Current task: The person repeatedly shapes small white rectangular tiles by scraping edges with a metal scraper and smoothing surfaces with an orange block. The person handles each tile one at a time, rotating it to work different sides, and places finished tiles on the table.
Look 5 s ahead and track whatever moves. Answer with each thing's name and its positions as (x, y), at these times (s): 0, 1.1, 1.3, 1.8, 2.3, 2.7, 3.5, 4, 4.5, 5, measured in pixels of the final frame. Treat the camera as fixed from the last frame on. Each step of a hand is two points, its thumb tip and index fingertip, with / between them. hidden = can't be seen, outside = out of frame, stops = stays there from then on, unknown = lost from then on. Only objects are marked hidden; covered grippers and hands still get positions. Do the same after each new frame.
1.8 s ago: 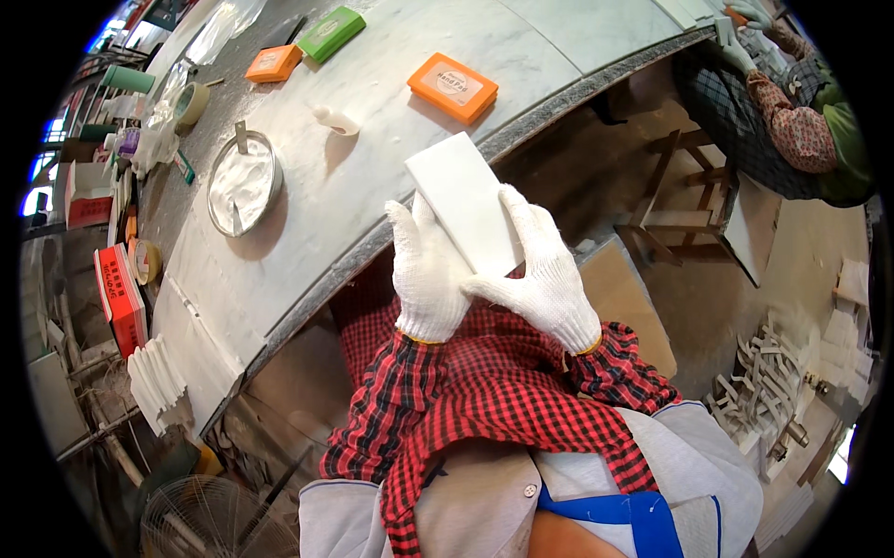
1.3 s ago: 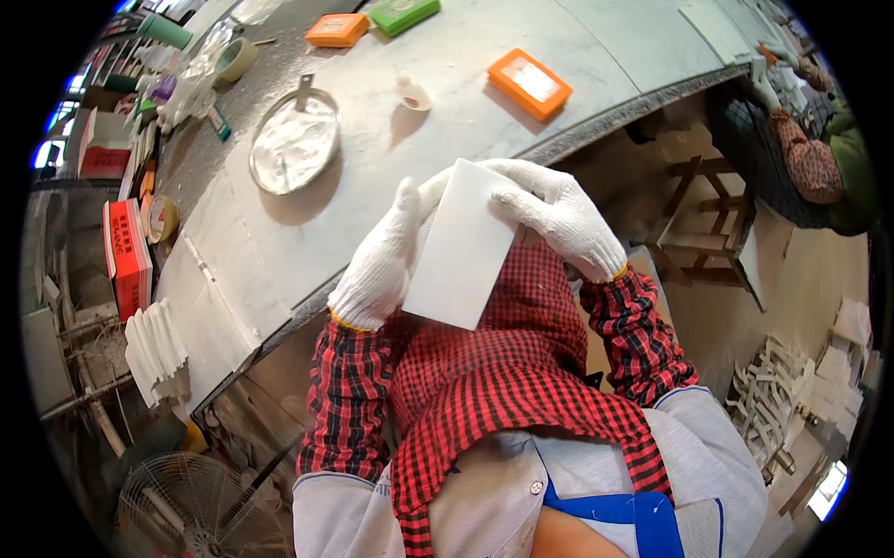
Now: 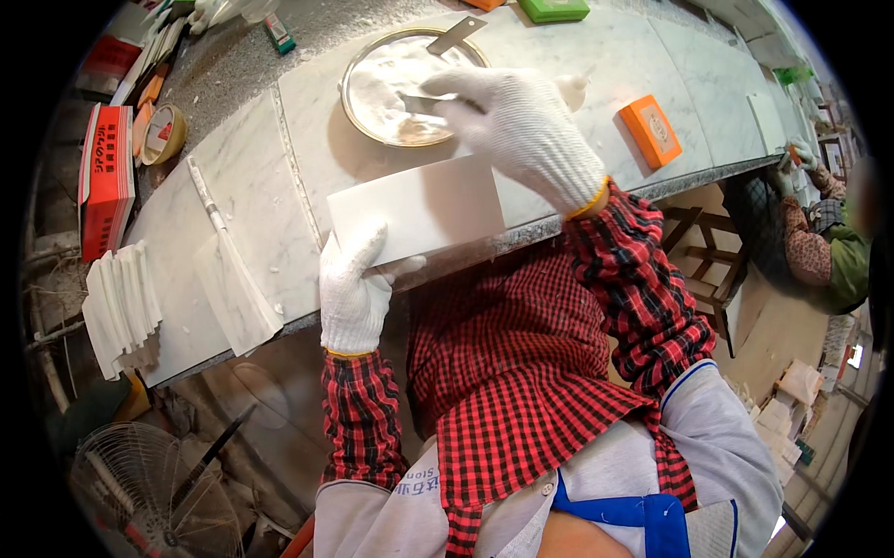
white rectangular tile: (416, 211) (414, 179) (415, 180) (414, 183) (414, 182) (416, 185) (416, 185) (417, 186) (410, 182) (416, 201)
metal scraper blade: (430, 107) (492, 113) (489, 117) (485, 120) (497, 108) (487, 125) (495, 109) (481, 116) (488, 105) (479, 102)
left hand: (370, 224)/(378, 200) (369, 183)/(381, 174) (368, 184)/(380, 175) (366, 186)/(376, 178) (367, 184)/(379, 178) (367, 184)/(378, 177) (369, 187)/(379, 179) (370, 188)/(380, 182) (359, 179)/(368, 165) (367, 205)/(375, 190)
right hand: (441, 107)/(436, 87) (531, 108)/(512, 100) (528, 108)/(508, 100) (524, 116)/(504, 101) (550, 101)/(531, 90) (530, 110)/(509, 105) (538, 98)/(519, 92) (537, 105)/(517, 93) (524, 67)/(512, 73) (509, 82)/(498, 68)

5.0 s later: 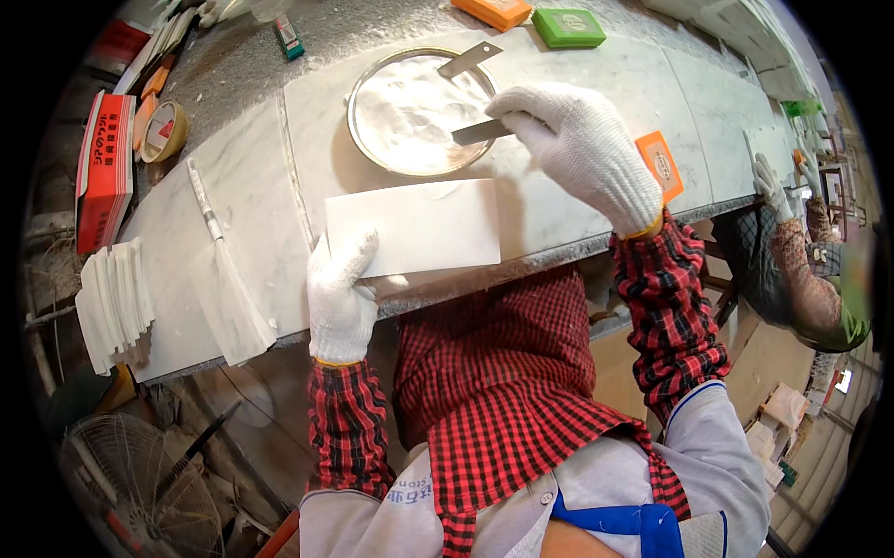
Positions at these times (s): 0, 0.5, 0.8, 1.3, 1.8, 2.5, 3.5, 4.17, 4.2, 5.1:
white rectangular tile: (413, 227) (438, 252) (443, 256) (442, 255) (442, 255) (443, 255) (396, 202) (368, 155) (364, 144) (417, 247)
metal scraper blade: (485, 131) (490, 129) (490, 129) (490, 129) (490, 129) (490, 129) (479, 134) (515, 108) (518, 113) (572, 200)
small white glue bottle: hidden (569, 128) (574, 206) (543, 249) (540, 248) (556, 238) (565, 105) stops
left hand: (364, 229)/(373, 212) (396, 248)/(400, 231) (406, 249)/(407, 233) (406, 249)/(408, 231) (406, 249)/(408, 231) (399, 248)/(405, 231) (340, 187)/(333, 155) (334, 99)/(328, 78) (337, 89)/(329, 67) (392, 223)/(385, 172)
right hand: (518, 113)/(508, 96) (559, 137)/(571, 112) (583, 210)/(575, 192) (544, 240)/(534, 245) (539, 238)/(530, 242) (559, 230)/(544, 228) (502, 126)/(502, 107) (528, 111)/(529, 92) (535, 113)/(534, 95) (584, 207)/(584, 194)

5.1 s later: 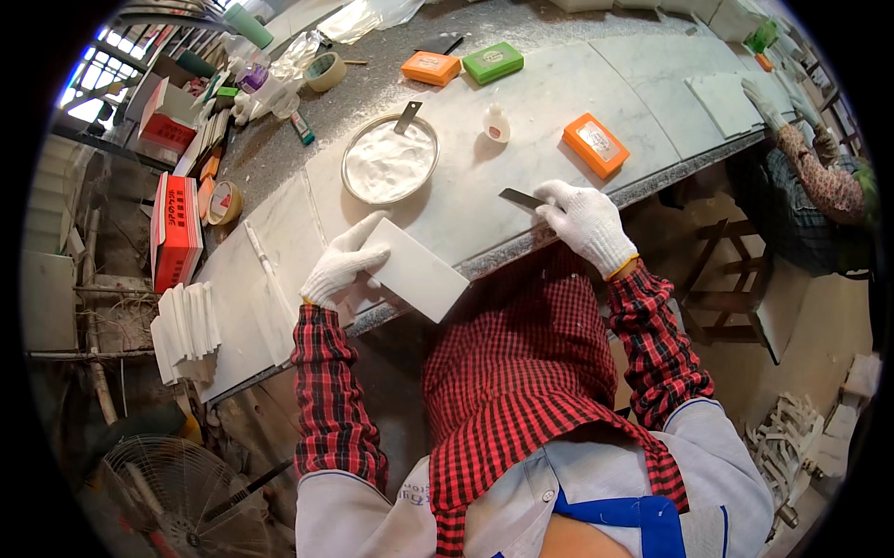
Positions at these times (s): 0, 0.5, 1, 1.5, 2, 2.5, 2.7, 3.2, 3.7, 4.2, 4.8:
white rectangular tile: (413, 269) (412, 269) (403, 262) (403, 259) (404, 257) (396, 259) stops
metal scraper blade: (527, 201) (431, 234) (421, 250) (421, 251) (434, 269) (500, 217) (488, 234) (500, 221) (466, 248) (457, 242) (477, 239)
metal scraper blade: (408, 117) (408, 117) (408, 117) (408, 117) (408, 117) (408, 117) (408, 117) (408, 117) (400, 121) (420, 120) (470, 258)
left hand: (385, 250)/(382, 217) (385, 232)/(371, 217) (434, 297)/(396, 246) (442, 296)/(406, 248) (446, 298)/(411, 256) (536, 330)/(523, 284) (473, 261)/(481, 251) (512, 267)/(521, 243) (476, 270)/(496, 262) (463, 263)/(478, 259) (477, 269)/(485, 272)
right hand: (544, 206)/(545, 195) (453, 223)/(447, 219) (442, 232)/(431, 227) (442, 242)/(432, 237) (456, 269)/(448, 264) (520, 245)/(511, 217) (517, 257)/(507, 220) (527, 247)/(523, 208) (429, 136)/(412, 103) (438, 113)/(438, 109) (502, 250)/(497, 257)

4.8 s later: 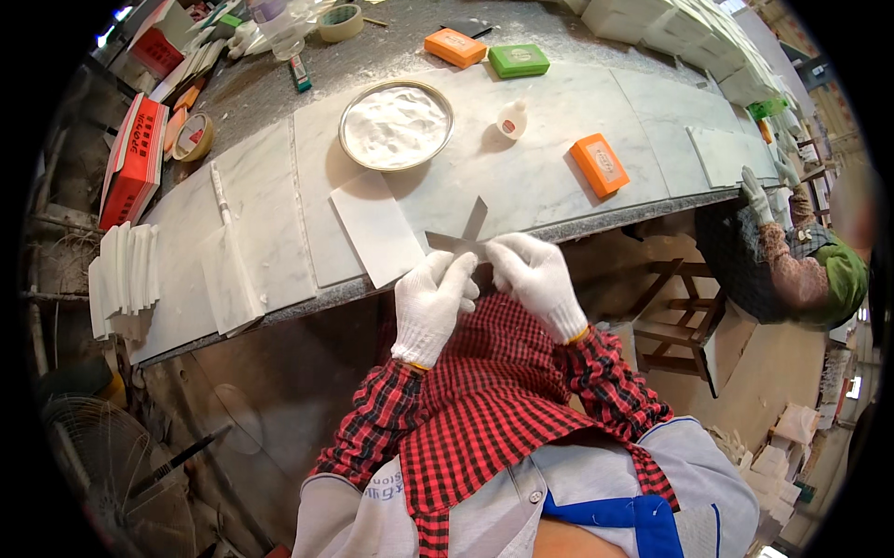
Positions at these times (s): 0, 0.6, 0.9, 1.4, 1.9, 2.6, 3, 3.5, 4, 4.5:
white rectangular tile: (377, 229) (377, 229) (377, 229) (377, 229) (377, 229) (377, 229) (377, 229) (377, 229) (381, 228) (377, 252)
metal scraper blade: (472, 227) (470, 240) (476, 235) (479, 248) (471, 236) (465, 250) (522, 242) (495, 262) (452, 251) (474, 255)
metal scraper blade: (457, 246) (474, 232) (458, 244) (491, 205) (453, 247) (440, 138) stops
left hand: (467, 258)/(470, 264) (471, 264)/(475, 273) (470, 266)/(474, 271) (466, 269)/(471, 271) (460, 267)/(477, 278) (460, 283)/(478, 289) (512, 333)/(516, 296) (467, 314)/(465, 258) (355, 207)/(337, 174) (349, 242)/(310, 211)
right hand: (497, 244)/(487, 250) (510, 239)/(508, 221) (492, 261)/(486, 241) (514, 231)/(513, 216) (495, 259)/(482, 250) (475, 128)/(478, 110) (515, 252)/(508, 260) (493, 275)/(475, 280) (446, 265)/(430, 263) (465, 268)/(448, 271)

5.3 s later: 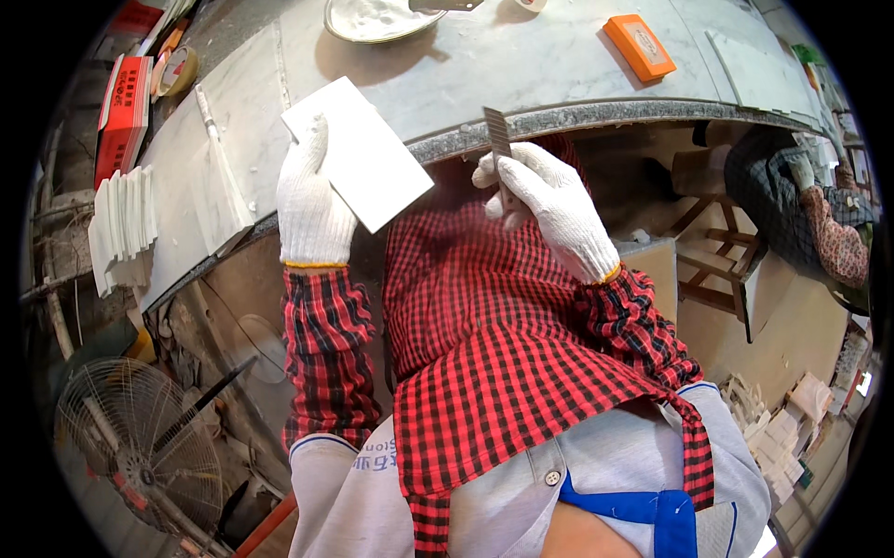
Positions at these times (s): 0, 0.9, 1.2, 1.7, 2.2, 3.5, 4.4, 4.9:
white rectangular tile: (358, 153) (368, 137) stops
metal scraper blade: (499, 142) (396, 112) (382, 116) (387, 125) (384, 121) (379, 133) (468, 202) (466, 175)
left hand: (312, 121)/(333, 102) (340, 86)/(323, 82) (338, 82)/(325, 79) (338, 84)/(328, 78) (335, 85)/(327, 82) (334, 84)/(329, 79) (329, 79)/(323, 77) (332, 100)/(310, 87)
right hand: (504, 157)/(485, 167) (423, 126)/(410, 102) (419, 122)/(391, 101) (428, 138)/(397, 115) (425, 137)/(394, 115) (428, 149)/(393, 125) (488, 221)/(477, 194) (485, 185)/(474, 193)

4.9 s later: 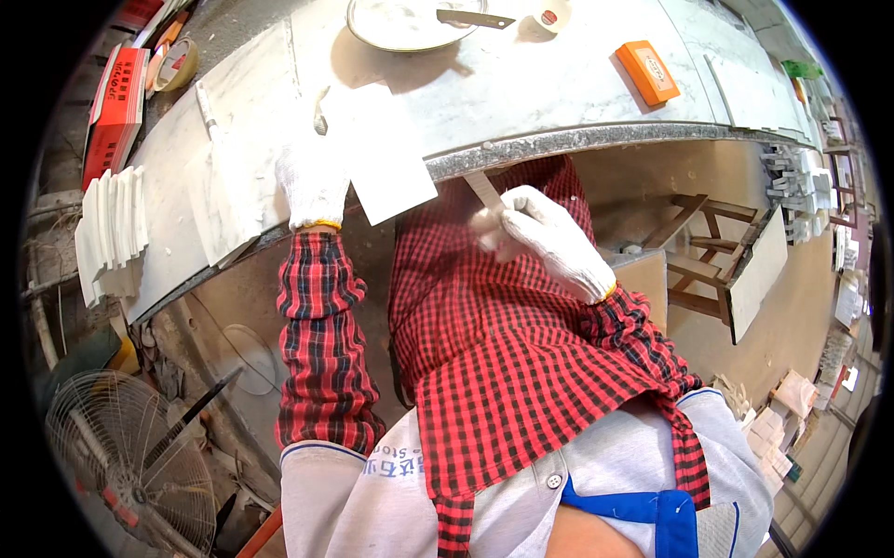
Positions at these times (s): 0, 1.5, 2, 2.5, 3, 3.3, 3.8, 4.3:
white rectangular tile: (381, 153) (388, 153) (385, 152) (385, 154) (387, 153) (388, 154) (382, 175) (424, 144)
metal scraper blade: (485, 193) (407, 137) (404, 136) (409, 138) (504, 197) (452, 184) (452, 171) (521, 140)
left hand: (349, 107)/(324, 91) (358, 101)/(341, 96) (356, 99)/(339, 94) (357, 101)/(338, 95) (353, 104)/(336, 98) (355, 105)/(338, 97) (352, 190)/(283, 140) (413, 177)/(399, 153)
right hand: (505, 204)/(491, 210) (442, 158)/(421, 124) (442, 152)/(416, 122) (449, 154)/(424, 126) (517, 220)/(498, 215) (463, 194)/(438, 205) (476, 199)/(457, 190) (543, 154)/(504, 152)

